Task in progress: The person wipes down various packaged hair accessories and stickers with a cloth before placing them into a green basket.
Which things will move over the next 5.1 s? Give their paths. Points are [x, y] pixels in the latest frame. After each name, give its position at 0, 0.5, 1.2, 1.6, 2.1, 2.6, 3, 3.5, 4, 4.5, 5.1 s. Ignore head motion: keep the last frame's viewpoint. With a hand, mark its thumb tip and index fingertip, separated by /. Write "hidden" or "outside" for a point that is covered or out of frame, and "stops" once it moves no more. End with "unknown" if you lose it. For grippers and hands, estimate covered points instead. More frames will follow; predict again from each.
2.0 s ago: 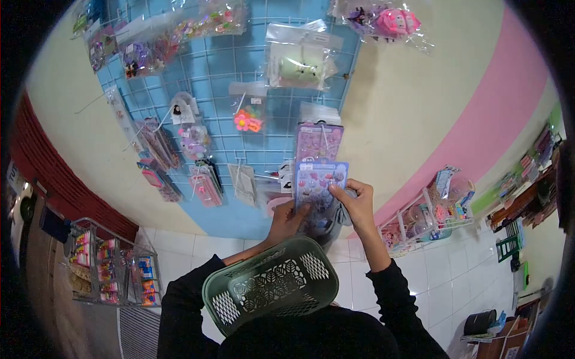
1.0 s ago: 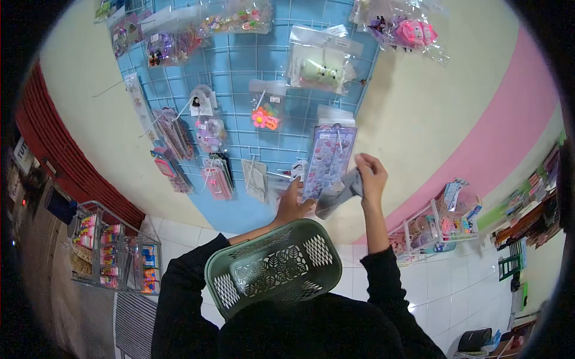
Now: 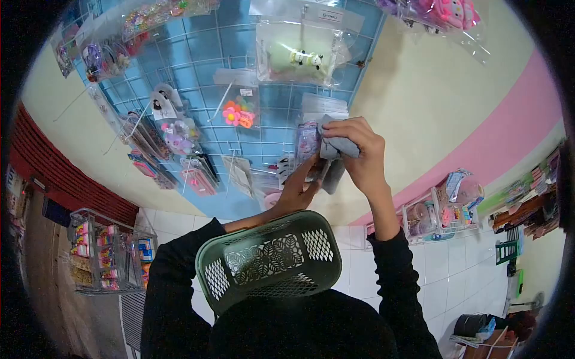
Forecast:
green plastic basket: [268, 260] [279, 266] [274, 282] [265, 281] [269, 263] [264, 260] [264, 257] [258, 253] [264, 252] [259, 252] [265, 251]
gray cloth: [336, 151] [352, 212] [347, 233] [345, 231] [343, 229] [340, 225] [338, 222] [328, 214] [335, 217] [327, 210] [335, 216]
blue-purple sticker sheet: [314, 144] [318, 155] stops
packet of pink character hair clips: [455, 13] [455, 13] hidden [267, 284] [259, 272] [253, 268] [254, 266] [248, 264] hidden hidden hidden
packet of purple character hair clips: outside outside outside outside outside [371, 198] [275, 258] [270, 254] hidden hidden hidden
packet of purple character hair clips: hidden hidden hidden outside outside outside outside hidden [267, 258] [266, 257] hidden
packet of pale pink pom-poms: hidden hidden hidden hidden hidden outside outside outside outside hidden [261, 255]
left hand: [317, 184]/[314, 159] [345, 209]/[351, 184] [342, 233]/[352, 202] [333, 237]/[346, 235] [335, 224]/[348, 219] [323, 212]/[340, 209] [328, 217]/[341, 210] [320, 211]/[333, 205] [326, 214]/[339, 206] [316, 208]/[328, 202] [326, 213]/[338, 206]
right hand: [346, 148]/[334, 134] [360, 200]/[354, 188] unknown

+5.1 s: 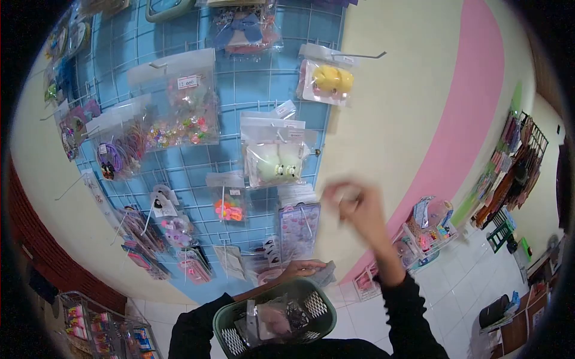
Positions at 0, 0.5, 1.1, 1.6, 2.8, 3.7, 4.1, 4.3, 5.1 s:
green plastic basket: [274, 317] [270, 317] [277, 316] [271, 318] [307, 338] [298, 325] [284, 316] [283, 316] [282, 303]
gray cloth: [324, 274] [319, 272] [317, 273] [316, 274] [386, 278] [412, 74] [373, 72] [365, 83] [361, 80]
packet of yellow pom-poms: [329, 79] [375, 81] [275, 322] [271, 326] [312, 342] [296, 333] [285, 327] [279, 323] hidden
packet of hot pink pom-poms: hidden [321, 76] [321, 76] [332, 78] [354, 277] [341, 278] [325, 273] stops
left hand: [316, 274]/[324, 266] [309, 274]/[318, 267] [318, 272]/[327, 264] [307, 274]/[314, 267] [353, 282]/[354, 277] [340, 283]/[341, 277] [320, 276]/[322, 270] [323, 277]/[325, 270] [318, 273]/[322, 265]
right hand: [330, 198]/[329, 189] [423, 102]/[417, 104] [308, 265]/[307, 254] [358, 78]/[356, 78] [396, 277]/[394, 268] [442, 65]/[425, 55] [369, 66]/[387, 48] [362, 66]/[380, 57] [370, 64]/[371, 63]

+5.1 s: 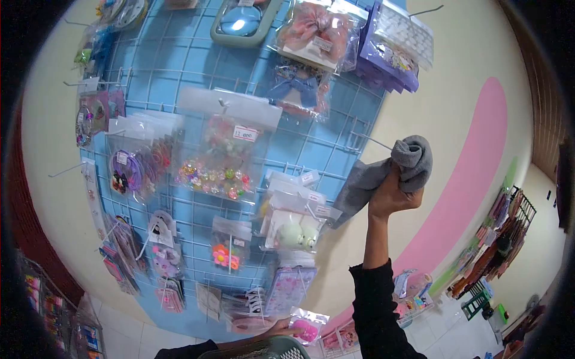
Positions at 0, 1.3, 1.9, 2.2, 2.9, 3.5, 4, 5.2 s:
green plastic basket: [261, 352] outside outside outside outside outside outside outside
gray cloth: [391, 171] [360, 166] [329, 316] [340, 343] [357, 337] [370, 332] [355, 358] [342, 342]
packet of hot pink pom-poms: [306, 328] [303, 329] [311, 336] [321, 341] [315, 330] [326, 342] [334, 338] [328, 349]
left hand: [302, 330]/[305, 323] [299, 330]/[303, 325] [304, 323]/[311, 322] [317, 333]/[319, 340] [305, 328]/[303, 322] [318, 332]/[325, 335] [325, 327]/[332, 329] [327, 338]/[328, 342]
right hand: [402, 158]/[403, 157] [372, 159]/[370, 138] [332, 321]/[332, 309] [332, 349]/[333, 326] [341, 315]/[328, 314] [389, 320]/[382, 320] [376, 355]/[376, 342] [341, 346]/[342, 341]

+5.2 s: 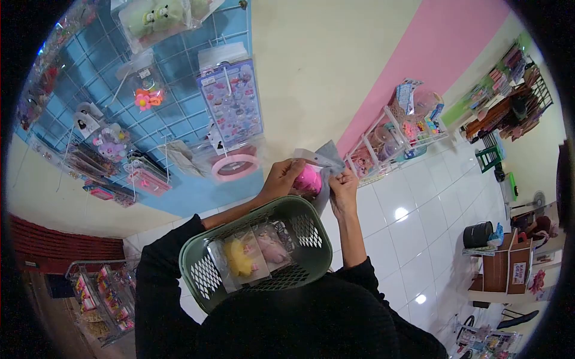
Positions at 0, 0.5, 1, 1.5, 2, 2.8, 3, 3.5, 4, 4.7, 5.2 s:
green plastic basket: [255, 250] [257, 249] [258, 248] [264, 250] [259, 247] [263, 247] [261, 245] [258, 222] [246, 218] [240, 236] [247, 236]
gray cloth: [329, 166] [325, 173] [329, 179] [314, 187] [344, 195] [329, 155] [320, 158] [315, 163] [299, 154] [283, 150] [290, 154]
packet of pale pink pom-poms: [271, 246] [274, 245] [274, 243] [280, 245] [276, 242] [281, 244] [279, 242] [275, 228] [264, 225] [255, 229] hidden
packet of yellow pom-poms: [239, 257] [241, 256] [243, 254] [247, 255] [244, 254] [248, 253] [246, 251] [243, 236] [230, 231] [228, 244] [212, 250]
packet of hot pink pom-poms: [308, 177] [308, 174] [315, 179] [320, 165] [317, 165] [335, 190] [323, 186] hidden hidden outside outside
left hand: [302, 161]/[309, 167] [300, 158]/[310, 164] [310, 165]/[313, 168] [306, 159]/[310, 160] [304, 156]/[310, 162] [324, 176]/[326, 167] [317, 173]/[320, 171] [304, 146]/[321, 164] [291, 144]/[308, 159] [281, 163]/[291, 162] [288, 161]/[298, 165]
right hand: [328, 172]/[328, 164] [324, 176]/[321, 168] [333, 175]/[326, 170] [324, 178]/[316, 171] [345, 188]/[341, 178] [338, 158]/[334, 154] [332, 160]/[326, 158] unknown

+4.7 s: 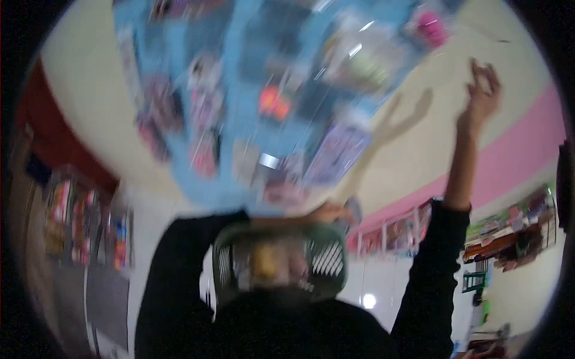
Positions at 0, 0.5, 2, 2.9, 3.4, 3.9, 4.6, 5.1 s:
green plastic basket: [279, 260] [283, 263] [283, 258] [272, 259] [284, 245] [286, 234] [282, 241] [279, 257]
gray cloth: [351, 214] [354, 219] [356, 214] [364, 236] [428, 209] [511, 129] [449, 83] [351, 235]
packet of pale pink pom-poms: [296, 261] hidden [294, 261] [286, 261] [295, 255] [298, 246] [297, 250] [292, 255]
packet of yellow pom-poms: [264, 261] [267, 264] [338, 215] [340, 222] [416, 175] [498, 63] [434, 33] hidden
left hand: [346, 222]/[351, 224] [351, 223]/[354, 229] [345, 201]/[347, 208] [340, 200]/[330, 216] [342, 184]/[353, 198] [352, 188]/[355, 197] [349, 195]/[356, 200] [353, 209]/[356, 212]
right hand: [478, 68]/[484, 65] [276, 282]/[277, 247] [354, 218]/[364, 208] [373, 231]/[379, 226] [435, 175]/[431, 174] [524, 70]/[516, 75] [462, 39]/[459, 40] [299, 260]/[296, 236]

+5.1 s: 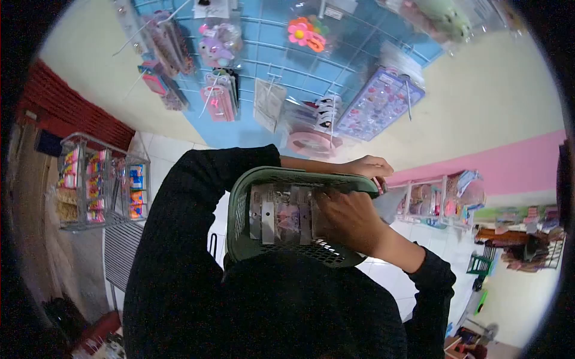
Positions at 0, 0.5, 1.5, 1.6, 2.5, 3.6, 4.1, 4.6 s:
green plastic basket: [301, 216] [290, 217] [299, 214] [299, 212] [308, 192] [295, 209] [295, 211] [298, 213]
gray cloth: [387, 205] [367, 223] [394, 212] [410, 194] hidden [394, 200] [378, 207] [431, 221]
packet of purple character hair clips: [286, 218] [290, 217] [301, 215] [303, 215] [304, 201] [290, 208] [286, 211] [424, 169]
packet of pale pink pom-poms: [316, 216] [333, 217] [384, 170] [382, 169] hidden hidden hidden hidden
left hand: [391, 173]/[393, 175] [378, 164]/[382, 168] [386, 167]/[389, 162] [383, 161]/[384, 162] [389, 151]/[391, 153] [383, 160]/[388, 157] [384, 159]/[388, 160] [386, 143]/[397, 152]
right hand: [324, 226]/[324, 197] [347, 223]/[348, 200] [418, 176]/[415, 174] [436, 172]/[438, 170] unknown

